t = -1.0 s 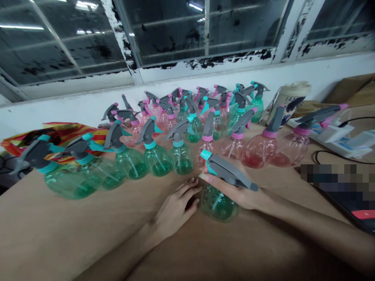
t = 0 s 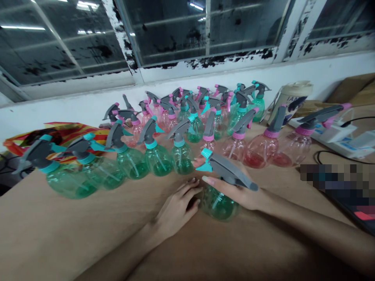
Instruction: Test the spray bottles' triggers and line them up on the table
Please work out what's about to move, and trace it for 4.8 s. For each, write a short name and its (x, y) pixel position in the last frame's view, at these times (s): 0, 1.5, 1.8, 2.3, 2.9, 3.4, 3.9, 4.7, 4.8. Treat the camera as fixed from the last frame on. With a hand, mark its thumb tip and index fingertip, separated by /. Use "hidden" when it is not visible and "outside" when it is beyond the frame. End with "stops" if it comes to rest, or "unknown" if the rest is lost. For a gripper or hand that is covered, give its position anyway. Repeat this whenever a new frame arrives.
green spray bottle: (221, 197) (90, 235) (47, 214) (56, 190) stops
green spray bottle: (65, 176) (65, 176) (65, 176) (66, 188) (48, 231) (167, 224) (228, 202) (258, 206) (262, 204)
left hand: (196, 201)/(204, 189) (76, 258)/(64, 230) (22, 232)/(13, 217) (36, 203)/(25, 187) outside (175, 244)/(161, 199) (238, 216)/(220, 186) (261, 223)/(235, 188) (261, 226)/(238, 188)
right hand: (205, 180)/(201, 174) outside/(44, 206) (42, 210)/(59, 181) (42, 184)/(69, 170) (21, 234)/(51, 213) (157, 229)/(165, 204) (310, 212)/(303, 195) (270, 229)/(257, 171) (264, 225)/(253, 166)

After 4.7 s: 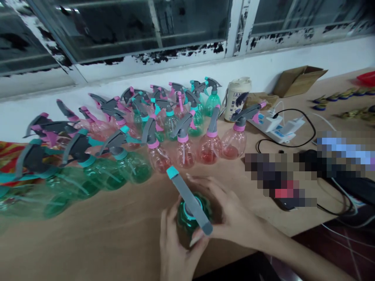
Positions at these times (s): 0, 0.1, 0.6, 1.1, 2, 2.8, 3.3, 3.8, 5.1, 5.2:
green spray bottle: (193, 214) (195, 212) (194, 205) (191, 200) (188, 198) (184, 199) stops
left hand: (199, 228)/(178, 199) (202, 229)/(181, 198) (176, 223)/(165, 193) (180, 223)/(177, 194) (178, 209)/(181, 191) stops
right hand: (191, 240)/(190, 182) (180, 242)/(182, 180) (187, 201)/(176, 187) (186, 195)/(175, 185) (184, 195)/(170, 175) (177, 194)/(172, 183) (179, 193)/(170, 177) stops

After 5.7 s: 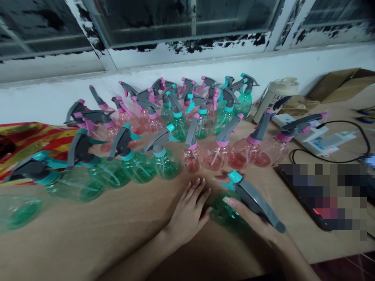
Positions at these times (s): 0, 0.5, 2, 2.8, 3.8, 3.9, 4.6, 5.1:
green spray bottle: (233, 206) (232, 206) (231, 209) (209, 235) (23, 254) (17, 248) (23, 223) (19, 219)
green spray bottle: (59, 184) (59, 184) (59, 184) (59, 184) (59, 184) (59, 184) (59, 184) (64, 199)
left hand: (208, 209)/(210, 191) (209, 208)/(210, 191) (208, 208)/(211, 192) (224, 271)/(203, 211) (36, 267)/(5, 249) (30, 258)/outside (35, 232)/(5, 223) (33, 229)/outside
right hand: (225, 199)/(220, 186) (225, 199)/(221, 177) (223, 197)/(218, 184) (195, 237)/(190, 202) (83, 266)/(85, 231) (80, 258)/(87, 228) (28, 229)/(72, 184) (37, 202)/(67, 181)

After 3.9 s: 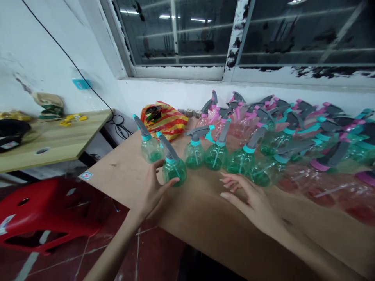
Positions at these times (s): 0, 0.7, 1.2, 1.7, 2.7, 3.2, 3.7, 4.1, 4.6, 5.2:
green spray bottle: (173, 167) (168, 155) (169, 152) (172, 147) stops
green spray bottle: (195, 151) (195, 151) (194, 152) (194, 167) (316, 238) outside outside outside outside outside
left hand: (177, 177)/(166, 161) (171, 164)/(162, 150) (171, 161)/(161, 145) (179, 184)/(173, 168) outside/(303, 220) (312, 249)/(295, 215) (284, 232)/(278, 207) stops
right hand: (224, 194)/(223, 178) (195, 159)/(202, 145) (190, 146)/(195, 142) (190, 164)/(192, 158) (339, 261)/(351, 198) outside outside/(373, 220) outside/(368, 225) outside/(364, 215) (371, 240)/(360, 213)

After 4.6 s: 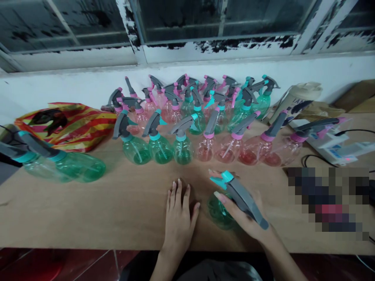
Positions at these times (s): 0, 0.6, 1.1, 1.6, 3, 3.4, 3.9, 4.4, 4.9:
green spray bottle: (225, 206) (225, 206) (225, 205) (225, 206) (218, 204) stops
right hand: (218, 195)/(212, 178) (219, 193)/(210, 177) (215, 193)/(215, 190) (217, 197)/(211, 175) (212, 197)/(208, 173) (212, 194)/(206, 175) (210, 190)/(209, 186) (211, 195)/(209, 173) (210, 194)/(205, 174)

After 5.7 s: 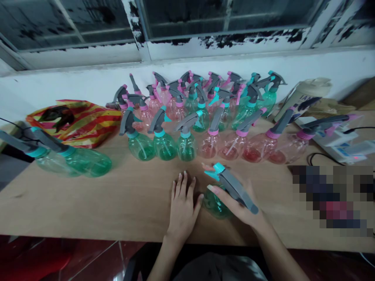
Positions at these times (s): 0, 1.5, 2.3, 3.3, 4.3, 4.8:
green spray bottle: (219, 197) (219, 200) (137, 204) (109, 166) (106, 163) (107, 163)
green spray bottle: (139, 144) (139, 144) (139, 144) (139, 144) (137, 155) (138, 159)
left hand: (199, 195)/(195, 178) (213, 214)/(205, 188) (153, 209)/(142, 188) (117, 171)/(100, 161) (114, 168)/(97, 158) (114, 167)/(97, 158)
right hand: (211, 189)/(207, 170) (209, 193)/(207, 173) (132, 214)/(135, 166) (127, 146)/(135, 136) (126, 146)/(134, 142) (127, 151)/(133, 146)

